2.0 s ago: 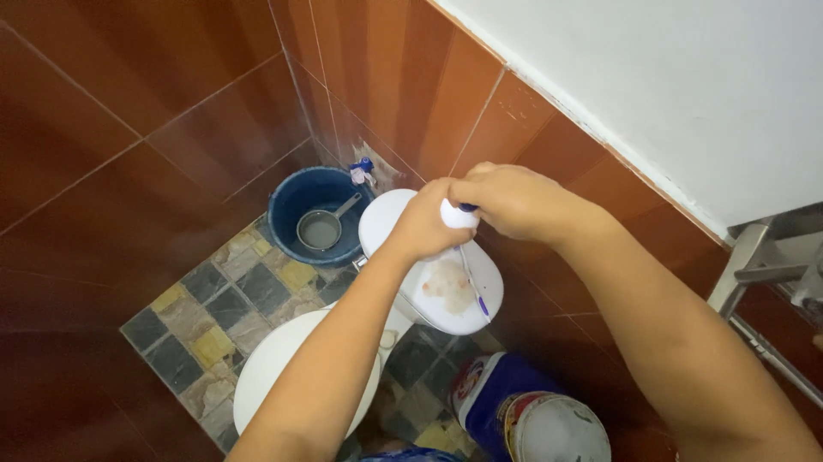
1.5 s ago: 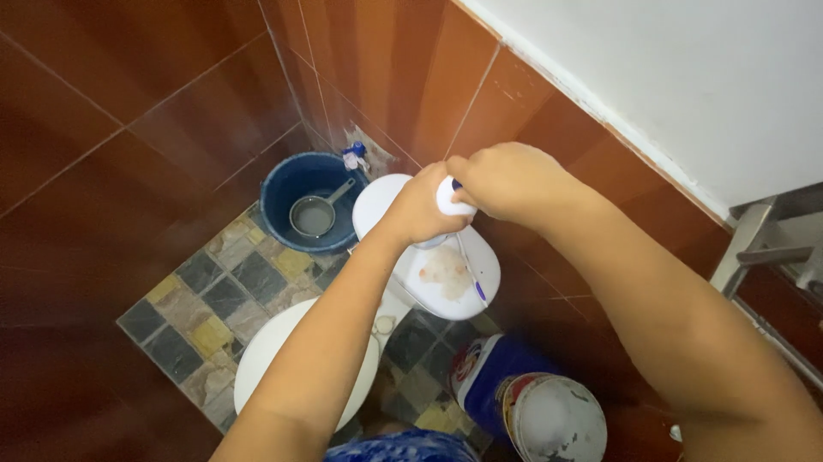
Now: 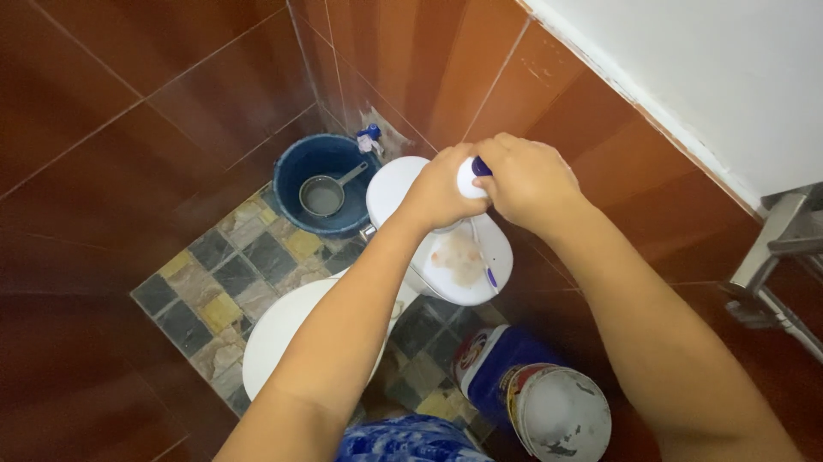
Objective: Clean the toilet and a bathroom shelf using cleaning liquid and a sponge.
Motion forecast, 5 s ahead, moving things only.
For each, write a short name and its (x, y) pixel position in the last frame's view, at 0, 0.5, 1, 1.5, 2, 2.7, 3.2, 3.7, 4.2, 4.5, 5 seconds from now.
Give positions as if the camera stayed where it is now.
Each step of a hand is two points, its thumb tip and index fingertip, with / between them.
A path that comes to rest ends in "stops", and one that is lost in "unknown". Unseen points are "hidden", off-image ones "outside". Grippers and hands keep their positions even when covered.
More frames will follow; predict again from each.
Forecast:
white bottle with blue cap: (471, 180) (419, 212) (335, 333) (374, 313) (396, 293) (390, 285) stops
small red cap: hidden (378, 286) (378, 286) (378, 286) (374, 275) (375, 261) (374, 260) (374, 260) hidden hidden hidden
left hand: (487, 200)/(482, 153) (348, 274)/(319, 247) (275, 354)/(272, 345) (303, 353)/(299, 343) (370, 283)/(375, 277) (366, 266)/(375, 253) (362, 271)/(366, 251) (365, 311)/(374, 289) outside outside outside
right hand: (479, 186)/(481, 162) (420, 211)/(440, 200) (321, 336)/(336, 328) (361, 316)/(375, 312) (393, 290)/(403, 287) (388, 284)/(399, 275) (379, 279)/(396, 256) (464, 354)/(467, 349) outside outside outside

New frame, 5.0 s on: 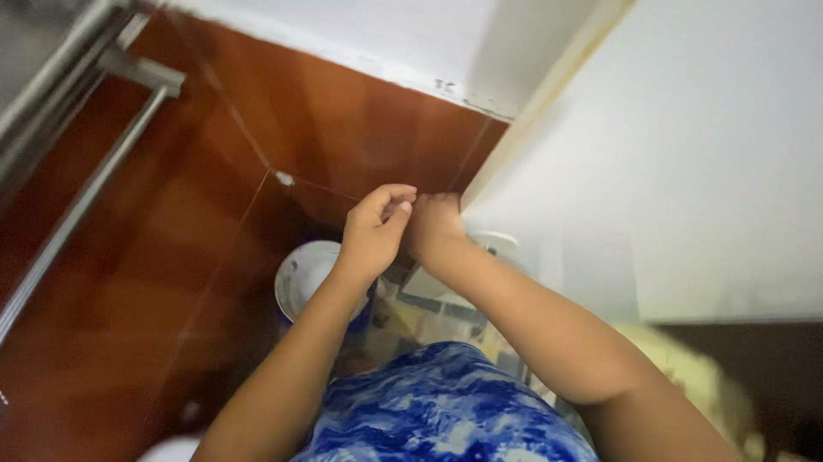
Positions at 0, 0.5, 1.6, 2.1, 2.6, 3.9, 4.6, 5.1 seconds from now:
white door with metal knob: (656, 193) (819, 337) outside outside outside outside stops
left hand: (406, 203)/(409, 191) (540, 334)/(547, 321) outside outside outside outside outside outside
right hand: (408, 240)/(416, 223) (424, 333)/(432, 297) outside outside outside outside outside outside

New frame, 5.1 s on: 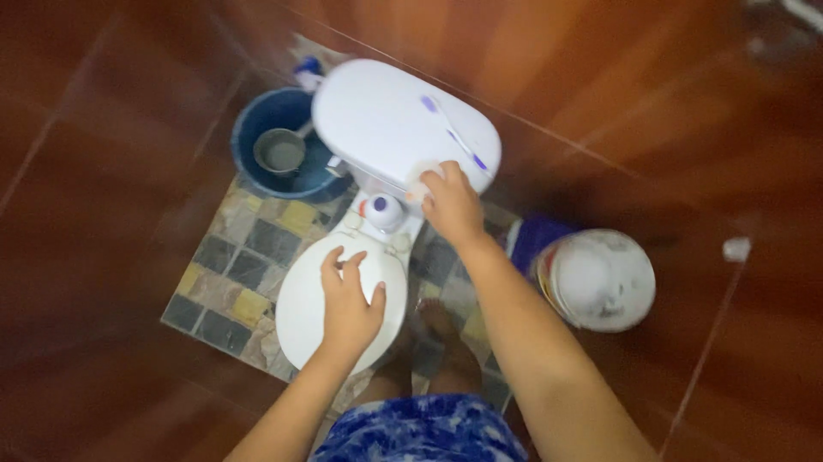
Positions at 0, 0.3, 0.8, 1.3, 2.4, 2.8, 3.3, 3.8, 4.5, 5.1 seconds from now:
beige mesh sponge: (424, 184) (597, 261) (580, 264) hidden hidden (564, 254) (580, 267) (567, 308) stops
white paint bucket: (598, 278) (598, 278) (598, 278) (598, 278) (598, 263) (595, 266) (590, 265) (582, 311) (371, 143) (400, 69)
purple and white toothbrush: (454, 132) (454, 132) (454, 132) (454, 132) (454, 132) (454, 132) (454, 132) (454, 132) (471, 173) (483, 203)
left hand: (381, 287)/(361, 252) (474, 309)/(470, 278) (561, 298)/(552, 266) (569, 284)/(553, 250) (567, 283)/(550, 254) (564, 286)/(546, 257) (561, 283)/(545, 258) (543, 334)/(535, 304) (321, 199)/(321, 175) (349, 108)/(344, 88)
right hand: (426, 201)/(422, 179) (584, 272)/(596, 263) (622, 274)/(627, 268) (605, 278)/(606, 272) (560, 274)/(558, 266) (562, 254)/(557, 244) (581, 281)/(580, 264) (622, 303)/(619, 299) (453, 147)/(462, 145) (485, 208)/(488, 205)

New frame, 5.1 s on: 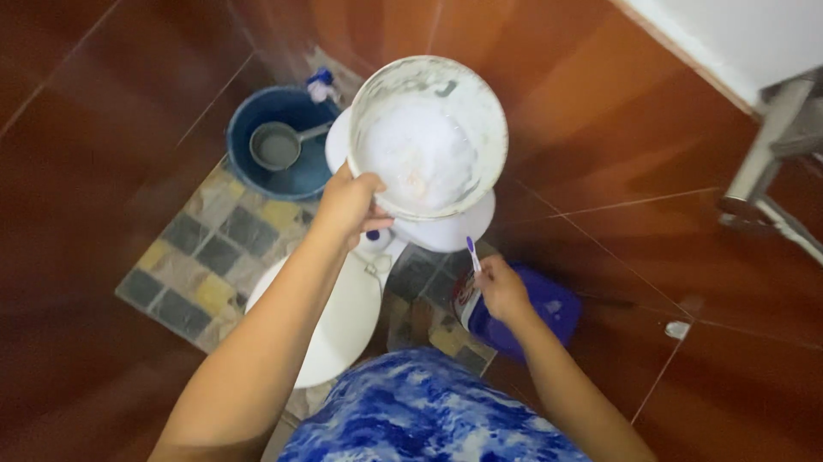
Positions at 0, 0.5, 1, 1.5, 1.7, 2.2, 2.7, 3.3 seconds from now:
beige mesh sponge: (415, 169) hidden hidden hidden hidden hidden (403, 146) (445, 151)
purple and white toothbrush: (475, 259) (392, 287) (365, 258) (378, 266) stops
left hand: (380, 184)/(376, 156) (273, 268)/(294, 265) (320, 339)/(326, 341) (337, 309)/(344, 311) (339, 283)/(346, 281) (395, 181)/(343, 129) (392, 181)/(344, 132) (370, 177)/(336, 146)
right hand: (479, 275)/(482, 272) (410, 297)/(404, 296) (368, 272)/(369, 263) (391, 284)/(386, 274) (396, 291)/(393, 283) (398, 177)/(379, 135) (394, 164)/(392, 151) (447, 109)/(419, 126)

